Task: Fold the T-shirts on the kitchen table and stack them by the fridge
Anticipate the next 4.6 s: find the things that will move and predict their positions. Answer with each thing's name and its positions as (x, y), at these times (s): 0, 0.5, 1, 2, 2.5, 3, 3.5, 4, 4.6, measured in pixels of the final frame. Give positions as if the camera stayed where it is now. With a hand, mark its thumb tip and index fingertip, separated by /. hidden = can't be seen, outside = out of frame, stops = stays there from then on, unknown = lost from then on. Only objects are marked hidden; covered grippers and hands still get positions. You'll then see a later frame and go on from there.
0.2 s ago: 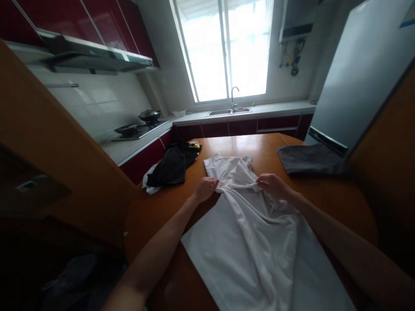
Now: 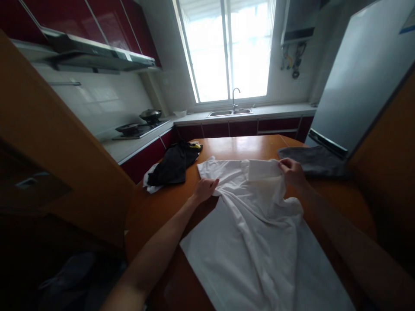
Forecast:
white T-shirt: (253, 223) (255, 226) (252, 230) (254, 226) (242, 178) (230, 132) (238, 188) (240, 202) (237, 202)
left hand: (219, 180)/(211, 191) (218, 179)/(217, 189) (218, 178)/(217, 176) (205, 181)/(197, 182) unknown
right hand: (279, 165)/(277, 166) (287, 170)/(288, 172) (274, 186)/(271, 183) (298, 191)/(294, 190) unknown

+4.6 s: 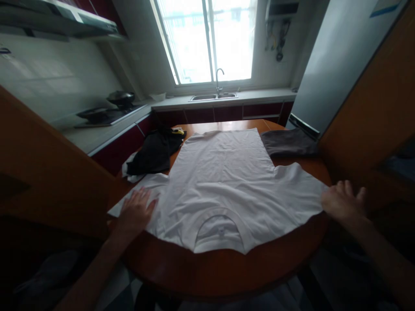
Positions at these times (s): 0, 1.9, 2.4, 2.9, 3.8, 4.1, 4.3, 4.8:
white T-shirt: (222, 183) (225, 195) (225, 188) (223, 188) (223, 186) (219, 179) (219, 177) (221, 187)
left hand: (156, 201)/(153, 192) (197, 139)/(197, 140) (190, 136)/(189, 135) (179, 136)/(175, 135) (199, 142)/(197, 138) (203, 171)/(206, 159) (208, 210)/(216, 189) (199, 228)/(207, 209)
right hand: (317, 190)/(315, 180) (244, 143)/(243, 141) (241, 135)/(248, 133) (240, 135)/(246, 133) (239, 134)/(243, 132) (231, 157)/(228, 150) (233, 207)/(222, 192) (251, 217)/(243, 201)

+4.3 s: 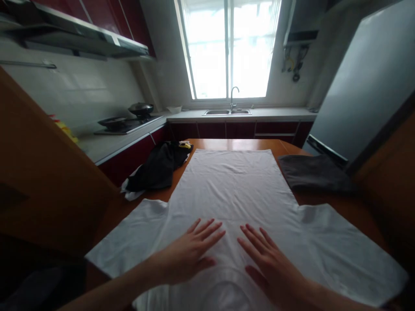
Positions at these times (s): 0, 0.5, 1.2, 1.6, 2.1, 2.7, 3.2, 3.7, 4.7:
white T-shirt: (232, 216) (234, 232) (237, 233) (237, 233) (237, 233) (239, 224) (239, 227) (241, 244) (243, 228)
left hand: (214, 266)/(227, 233) (200, 296)/(213, 264) (179, 282)/(184, 253) (179, 282)/(184, 255) (177, 283)/(183, 257) (100, 253)/(84, 249) (93, 252)/(93, 253) (180, 250)/(179, 236) (174, 213)/(178, 210)
right hand: (248, 264)/(235, 238) (274, 288)/(262, 256) (307, 273)/(303, 249) (306, 275)/(302, 255) (307, 274)/(302, 256) (306, 276)/(302, 256) (308, 279)/(303, 256) (308, 278)/(304, 256) (207, 279)/(205, 281)

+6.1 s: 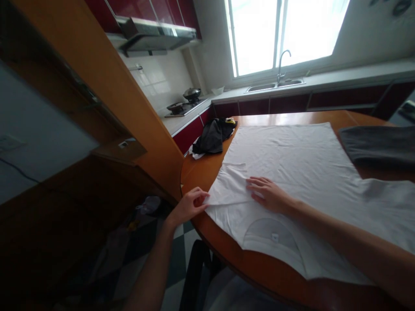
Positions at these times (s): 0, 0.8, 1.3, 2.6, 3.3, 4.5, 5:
left hand: (208, 205)/(211, 198) (209, 189)/(216, 187) (230, 178)/(230, 166) (229, 178)/(230, 167) (228, 175)/(227, 166) (222, 199)/(225, 185) (225, 175)/(228, 166)
right hand: (253, 196)/(245, 190) (250, 180)/(244, 180) (237, 174)/(236, 165) (233, 178)/(232, 167) unknown

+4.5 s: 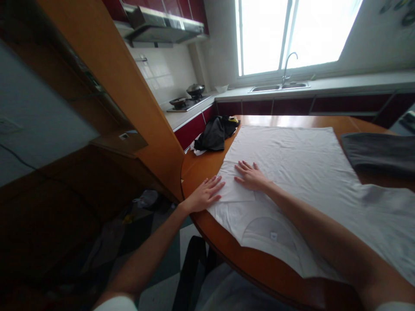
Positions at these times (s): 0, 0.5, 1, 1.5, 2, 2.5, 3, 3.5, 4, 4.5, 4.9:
white T-shirt: (287, 183) (287, 183) (287, 183) (285, 184) (288, 182) (290, 183) (290, 180) (294, 178) stops
left hand: (222, 196)/(226, 182) (227, 172)/(230, 163) (241, 172)/(242, 162) (243, 161)/(246, 160) (242, 157)/(243, 155) (243, 161)/(246, 158) (247, 167)/(249, 166) (246, 170)/(242, 161) (248, 168)/(244, 158) (250, 169)/(251, 160) (251, 171)/(249, 161)
right hand: (235, 178)/(235, 166) (235, 178)/(235, 164) (262, 154)/(261, 146) (262, 153)/(260, 146) (260, 154)/(257, 149) (260, 154)/(256, 151) (258, 159)/(252, 155) (259, 158)/(254, 155) (259, 158)/(254, 155) (259, 159)/(254, 156) (271, 134)/(265, 131)

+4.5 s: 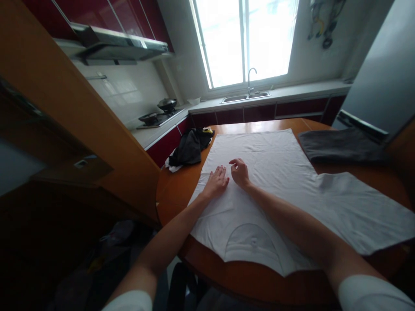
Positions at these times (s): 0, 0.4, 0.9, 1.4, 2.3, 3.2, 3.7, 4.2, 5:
white T-shirt: (255, 187) (255, 187) (255, 187) (252, 180) (249, 180) (254, 180) stops
left hand: (228, 178)/(228, 169) (229, 179)/(227, 170) (229, 177)/(226, 169) (229, 176)/(226, 168) (229, 176)/(226, 168) (229, 176)/(225, 168) (239, 179)/(241, 170) (272, 197)/(272, 200) (285, 194)/(291, 180)
right hand: (234, 167)/(229, 165) (239, 143)/(234, 141) (369, 176)/(366, 174) (403, 211)/(409, 213) (292, 165)/(291, 167) (359, 246)/(352, 246) (321, 166)/(318, 170) (305, 155)/(306, 170) (311, 167)/(304, 167)

